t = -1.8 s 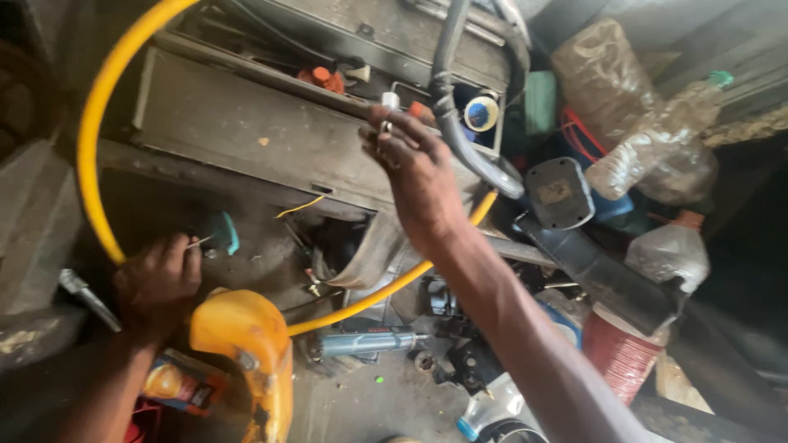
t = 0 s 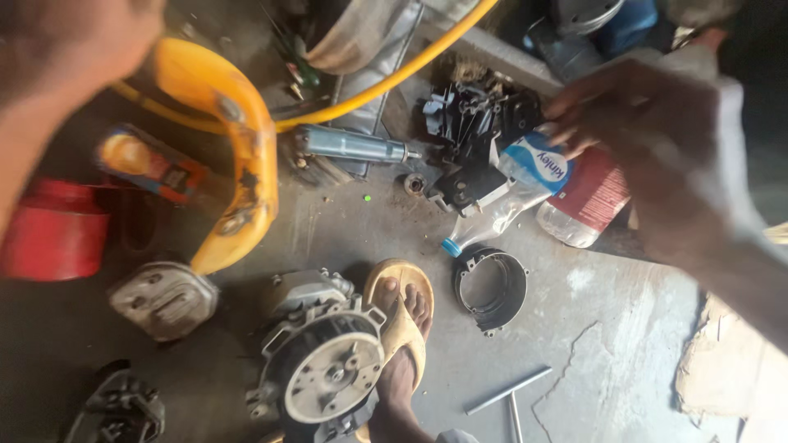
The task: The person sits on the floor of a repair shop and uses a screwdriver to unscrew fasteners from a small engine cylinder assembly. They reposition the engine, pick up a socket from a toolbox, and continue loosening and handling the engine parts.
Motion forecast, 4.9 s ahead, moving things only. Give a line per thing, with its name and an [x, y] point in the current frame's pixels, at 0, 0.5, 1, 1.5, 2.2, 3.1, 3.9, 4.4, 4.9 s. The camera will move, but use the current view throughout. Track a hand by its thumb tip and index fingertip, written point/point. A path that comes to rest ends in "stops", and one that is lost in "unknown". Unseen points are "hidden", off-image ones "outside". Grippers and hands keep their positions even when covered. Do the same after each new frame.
teal T-handle screwdriver: hidden [476, 194] [560, 279] [449, 270] [488, 304] hidden [503, 292] [468, 263] [496, 276]
small engine cylinder assembly: [320, 357] [320, 357] [320, 357] [335, 349] [338, 316] [347, 271] [345, 286] [319, 286] [308, 280]
left hand: outside/[131, 4] [423, 200]/[419, 193] [380, 312]/[347, 236] [336, 354]/[293, 280] [360, 391]/[334, 356] [276, 339]/[279, 306] [342, 345]/[320, 240] [304, 289]/[257, 231] [286, 275]/[219, 252]
right hand: [573, 127]/[557, 113] [485, 278]/[514, 187] [534, 313]/[538, 276] [405, 309]/[389, 268] [393, 390]/[398, 326] [519, 342]/[501, 312] [502, 279]/[477, 266] [467, 290]/[458, 258] [451, 289]/[453, 285]

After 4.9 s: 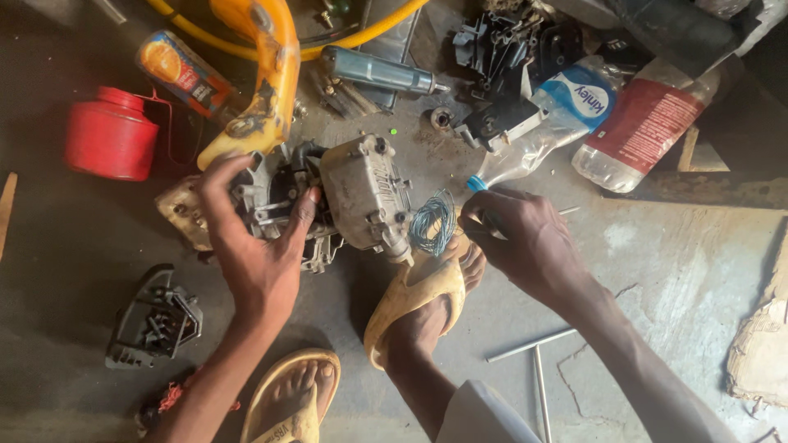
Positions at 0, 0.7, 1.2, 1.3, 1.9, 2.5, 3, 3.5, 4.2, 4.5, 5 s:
teal T-handle screwdriver: [523, 221] [637, 219] [513, 241] [510, 246] [507, 232] [461, 231] [470, 223] [488, 235] [405, 301] [466, 270] [476, 264]
small engine cylinder assembly: [330, 199] [367, 204] [396, 228] [396, 229] [400, 228] [391, 229] [394, 225] [393, 221] [364, 208] [368, 214] [384, 213]
left hand: [310, 196]/[249, 165] [357, 186]/[306, 140] [397, 188]/[393, 139] [398, 188]/[393, 137] [399, 183]/[393, 134] [396, 173]/[384, 142] [389, 167]/[378, 144] [387, 162]/[379, 149] [381, 167]/[377, 131] [380, 175]/[376, 132] [395, 160]/[385, 123]
right hand: [475, 234]/[477, 231] [557, 190]/[567, 167] [526, 202]/[509, 195] [526, 209]/[509, 204] [516, 185]/[490, 192] [450, 229]/[479, 221] [468, 186]/[481, 209] [494, 200]/[503, 236] [378, 295]/[416, 260] [469, 299]/[437, 197] [481, 273]/[460, 170]

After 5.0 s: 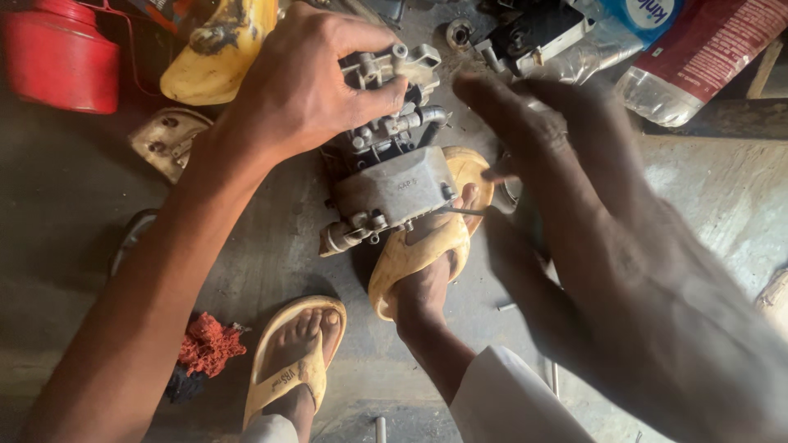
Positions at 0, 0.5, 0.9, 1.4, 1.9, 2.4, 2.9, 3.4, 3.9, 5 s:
teal T-handle screwdriver: [495, 214] [515, 191] [530, 175] [530, 163] [536, 159] [534, 161] [530, 164] [534, 154] [533, 159] [539, 150]
small engine cylinder assembly: [388, 153] [403, 145] stops
left hand: [402, 89]/[390, 42] [423, 78]/[402, 36] stops
right hand: [500, 225]/[481, 92] [474, 206]/[463, 167] [538, 155]/[569, 88] [516, 181]/[574, 116] [527, 157]/[549, 140] [515, 165]/[538, 142] [510, 166]/[531, 147] [507, 165]/[523, 146] [503, 169]/[520, 154] [520, 173]/[541, 146]

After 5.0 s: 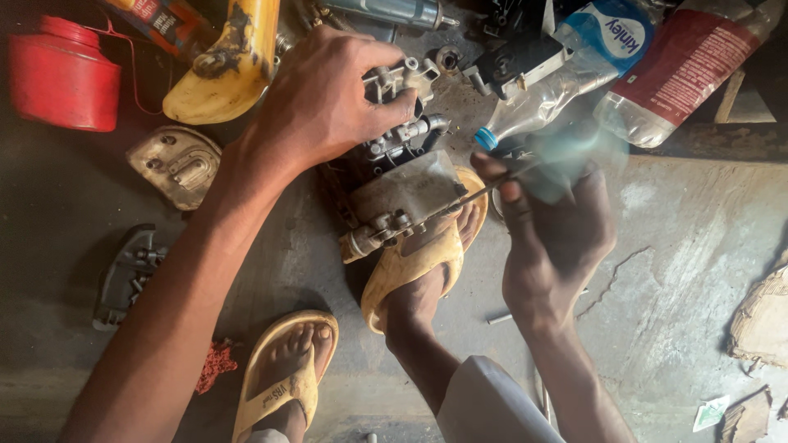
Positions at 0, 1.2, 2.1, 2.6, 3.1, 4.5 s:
teal T-handle screwdriver: [523, 170] [523, 163] [539, 176] [559, 160] [491, 207] hidden
small engine cylinder assembly: [398, 158] [397, 158] [397, 158] [394, 160] [393, 162] [378, 169]
left hand: [412, 98]/[395, 59] [413, 97]/[397, 57] [413, 95]/[397, 58] [419, 96]/[433, 49] [418, 96]/[432, 56] [397, 106]/[406, 60]
right hand: [506, 191]/[525, 166] [492, 182]/[517, 160] [505, 187]/[504, 166] [500, 176]/[512, 171] [451, 218]/[482, 181] [410, 258]/[431, 155]

